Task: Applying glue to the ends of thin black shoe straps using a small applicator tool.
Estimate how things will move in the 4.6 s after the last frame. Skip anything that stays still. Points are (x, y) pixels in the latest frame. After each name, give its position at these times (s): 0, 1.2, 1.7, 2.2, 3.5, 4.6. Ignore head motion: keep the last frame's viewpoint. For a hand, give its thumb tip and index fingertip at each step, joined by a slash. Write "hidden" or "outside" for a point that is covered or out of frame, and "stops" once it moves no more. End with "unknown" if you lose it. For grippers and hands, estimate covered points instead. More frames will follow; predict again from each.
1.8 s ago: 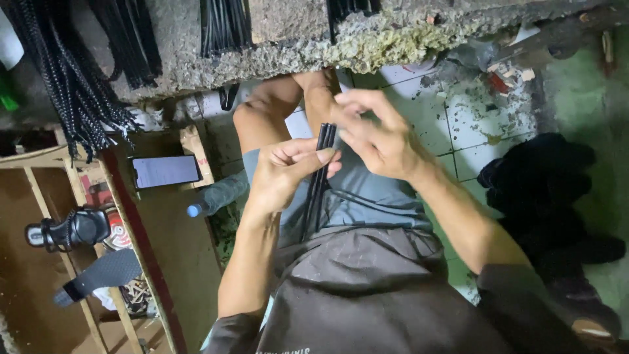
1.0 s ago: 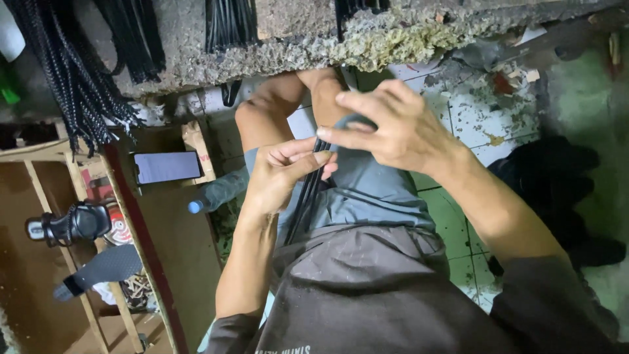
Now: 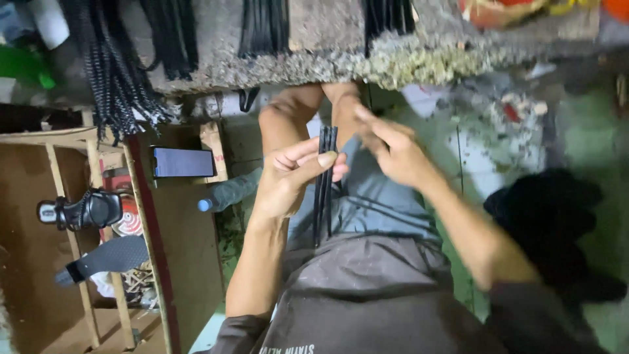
left hand: (329, 159)/(331, 140) (352, 138)/(353, 139) (350, 121)/(354, 119) (350, 124)/(350, 125) (276, 4)/(268, 9) (333, 112)/(333, 101)

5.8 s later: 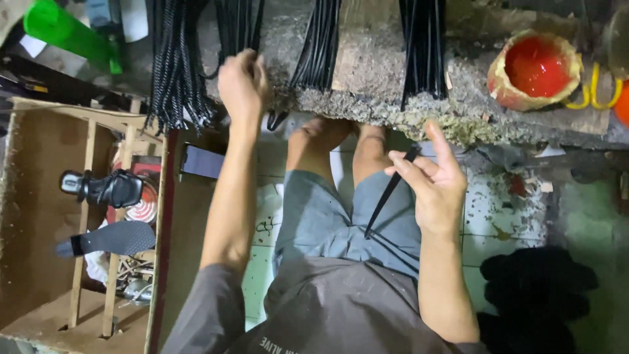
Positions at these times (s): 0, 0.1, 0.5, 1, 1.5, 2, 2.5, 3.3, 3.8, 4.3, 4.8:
bunch of thin black straps: (389, 191) (384, 190) (380, 188) (371, 164) (375, 174) (360, 205) (364, 210) (354, 209) (352, 222) (345, 220) (344, 222)
left hand: (259, 65)/(257, 62) (249, 53)/(239, 53) (232, 45)/(223, 44) (358, 183)/(357, 175) (371, 194)/(365, 170) (381, 190)/(385, 184) (383, 194)/(390, 195) (373, 188)/(379, 182) (374, 203)/(385, 185) (366, 200)/(377, 181) (362, 206)/(374, 187)
right hand: (396, 161)/(428, 125) (390, 164)/(420, 128) (384, 159)/(408, 129) (377, 137)/(404, 106) (377, 145)/(409, 117) (378, 164)/(409, 124) (395, 169)/(428, 124) (526, 109)/(518, 118) (402, 165)/(391, 159) (411, 170)/(383, 174) (407, 164)/(384, 167)

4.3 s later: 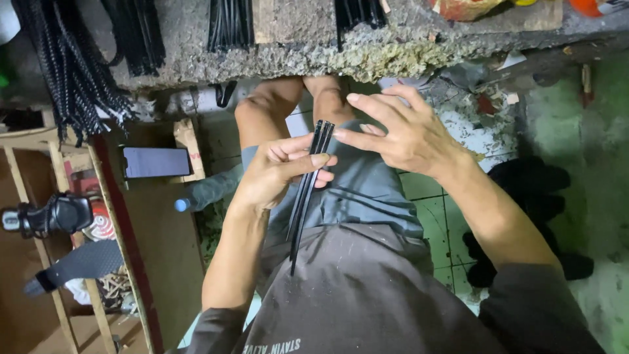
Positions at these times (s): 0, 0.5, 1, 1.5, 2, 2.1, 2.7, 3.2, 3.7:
bunch of thin black straps: (308, 189) (307, 192) (307, 191) (300, 142) (329, 167) (323, 165) (328, 149) (314, 176) (326, 170)
left hand: (324, 162)/(333, 139) (322, 170)/(331, 146) (321, 165)/(325, 141) (282, 105)/(276, 91) (327, 164)/(323, 169) (325, 163)/(328, 162) (325, 168)/(327, 174) (326, 157)/(333, 161) (338, 149)/(343, 152)
right hand: (367, 117)/(336, 130) (361, 112)/(334, 122) (365, 110)/(335, 116) (315, 171)/(325, 122) (345, 162)/(316, 120) (345, 149)/(319, 116) (327, 115)/(357, 58) (320, 139)/(347, 80) (326, 132)/(354, 57)

